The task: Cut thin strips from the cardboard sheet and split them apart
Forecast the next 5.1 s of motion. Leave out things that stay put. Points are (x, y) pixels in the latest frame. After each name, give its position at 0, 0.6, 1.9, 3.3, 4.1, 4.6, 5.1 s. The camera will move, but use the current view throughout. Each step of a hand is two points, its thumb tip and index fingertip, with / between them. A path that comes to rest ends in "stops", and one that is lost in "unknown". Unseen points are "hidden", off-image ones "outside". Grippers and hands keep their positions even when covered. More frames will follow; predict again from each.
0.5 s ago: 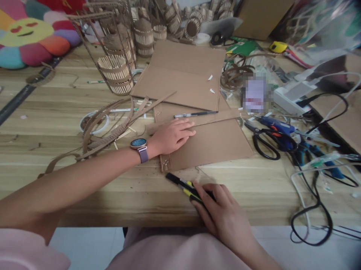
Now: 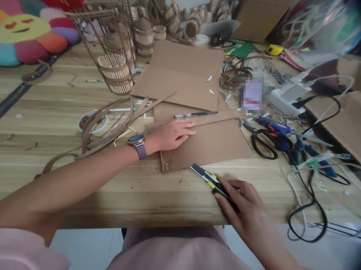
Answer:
black and yellow utility knife: (215, 186) (213, 185) (198, 184) (192, 179) (210, 165) (212, 134) (212, 134)
left hand: (186, 134)/(194, 134) (185, 134)/(194, 134) (188, 134)/(195, 132) (189, 134)/(195, 132) (185, 131)/(191, 132) (160, 158)/(159, 148) (161, 147)/(161, 137)
right hand: (219, 197)/(216, 176) (216, 195)/(213, 175) (199, 192)/(196, 175) (195, 186)/(190, 172) (217, 171)/(208, 155) (214, 158)/(209, 143) (222, 161)/(207, 155)

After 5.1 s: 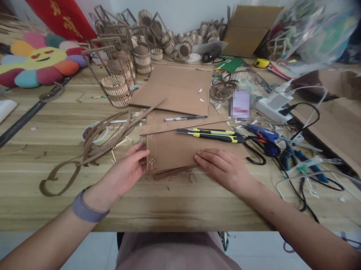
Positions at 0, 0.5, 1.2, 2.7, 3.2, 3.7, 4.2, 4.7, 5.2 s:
thin straight cardboard strip: (182, 170) (183, 169) (191, 171) (177, 154) (175, 155) (168, 140) (183, 127) (172, 129) (144, 139)
black-handled scissors: (254, 146) (254, 146) (254, 146) (254, 146) (254, 146) (254, 146) (254, 146) (254, 146) (248, 141)
left hand: (152, 154)/(152, 145) (151, 152)/(149, 146) (162, 166)/(160, 153) (178, 145)/(175, 158) (169, 137)/(169, 146) (164, 130)/(167, 134) (187, 154)/(182, 163) (179, 151)/(177, 156) (180, 153)/(172, 161)
right hand: (207, 166)/(193, 160) (193, 174)/(193, 167) (192, 164)/(200, 180) (182, 149)/(182, 159) (243, 134)/(246, 138) (176, 165)/(185, 175) (183, 141)/(186, 153) (184, 151)/(181, 154) (240, 145)/(238, 146)

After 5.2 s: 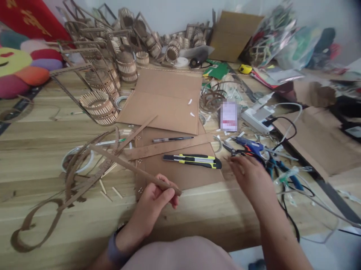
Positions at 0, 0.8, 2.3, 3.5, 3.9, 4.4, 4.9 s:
thin straight cardboard strip: (135, 170) (132, 174) (133, 172) (138, 163) (146, 149) (159, 155) (156, 152)
black-handled scissors: (237, 154) (201, 205) (200, 208) (237, 165) stops
left hand: (175, 188)/(167, 192) (174, 186)/(167, 186) (175, 190)/(168, 189) (183, 195)/(177, 196) (178, 190)/(176, 181) (175, 185)/(172, 174) (171, 186)/(170, 174)
right hand: (231, 162)/(228, 161) (187, 224)/(188, 197) (189, 226)/(184, 206) (237, 167)/(241, 158) (178, 202)/(178, 203) (175, 196)/(175, 195) (173, 200)/(174, 198)

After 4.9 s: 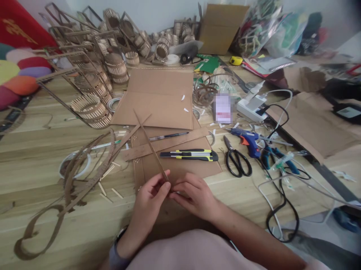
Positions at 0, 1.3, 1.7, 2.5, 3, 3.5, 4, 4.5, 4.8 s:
thin straight cardboard strip: (152, 150) (136, 149) (155, 138) (176, 143) (174, 142) (171, 146) (155, 146) (140, 149) (137, 148)
black-handled scissors: (235, 157) (235, 157) (235, 157) (235, 157) (235, 157) (235, 157) (233, 156) (198, 187) (202, 194)
left hand: (169, 182)/(168, 171) (163, 179)/(166, 185) (176, 177)/(177, 185) (178, 179)/(180, 186) (180, 183)/(179, 188) (181, 185)/(180, 191) (178, 182)/(174, 187) (174, 180)/(171, 185) (174, 178)/(169, 185)
right hand: (171, 194)/(172, 193) (189, 147)/(182, 151) (173, 163)/(173, 166) (175, 167)/(175, 170) (173, 168)/(178, 173) (174, 171)/(169, 170) (237, 165)/(238, 157) (204, 194)/(195, 174) (190, 212)/(192, 177)

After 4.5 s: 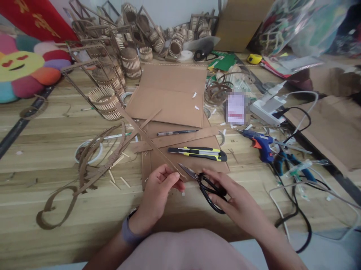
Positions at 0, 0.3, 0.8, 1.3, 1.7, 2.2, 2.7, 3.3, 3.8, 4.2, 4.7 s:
thin straight cardboard strip: (150, 142) (148, 141) (148, 139) (153, 140) (153, 141) (154, 141) (152, 139) (156, 146) (155, 146) (163, 144) (154, 141)
black-handled scissors: (205, 184) (209, 192) (202, 190) (203, 192) (203, 192) (201, 190) (201, 190) (244, 163) (247, 165) stops
left hand: (182, 175)/(178, 179) (182, 173)/(176, 179) (184, 172)/(179, 177) (185, 174)/(181, 178) (185, 172)/(181, 179) (185, 178)/(184, 181) (185, 175)/(183, 182) (185, 173)/(185, 181) (184, 171)/(183, 178) stops
right hand: (211, 192)/(203, 172) (195, 207)/(199, 175) (192, 195)/(196, 175) (193, 202)/(197, 179) (193, 199)/(198, 184) (189, 196)/(198, 183) (188, 195)/(198, 188) (244, 165)/(247, 159) (193, 181)/(190, 184) stops

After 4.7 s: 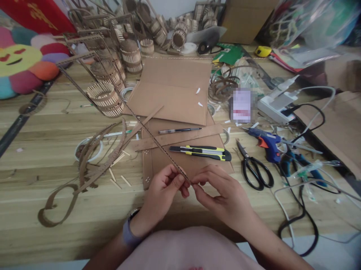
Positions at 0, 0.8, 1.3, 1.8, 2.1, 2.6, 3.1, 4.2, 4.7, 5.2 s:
thin straight cardboard strip: (155, 140) (157, 139) (154, 137) (173, 141) (187, 147) (194, 149) (196, 149) outside outside (251, 115)
left hand: (187, 173)/(184, 181) (188, 174)/(185, 183) (187, 175)/(184, 182) (188, 174)/(183, 175) (184, 183)/(188, 186) (179, 189)/(181, 193) (179, 189)/(180, 191) (340, 211)/(333, 216) outside/(357, 241) (215, 165)/(215, 172)
right hand: (197, 182)/(193, 187) (198, 183)/(195, 189) (196, 182)/(194, 187) (197, 183)/(196, 191) (195, 181)/(194, 188) (185, 184)/(186, 191) (189, 187)/(187, 194) unknown

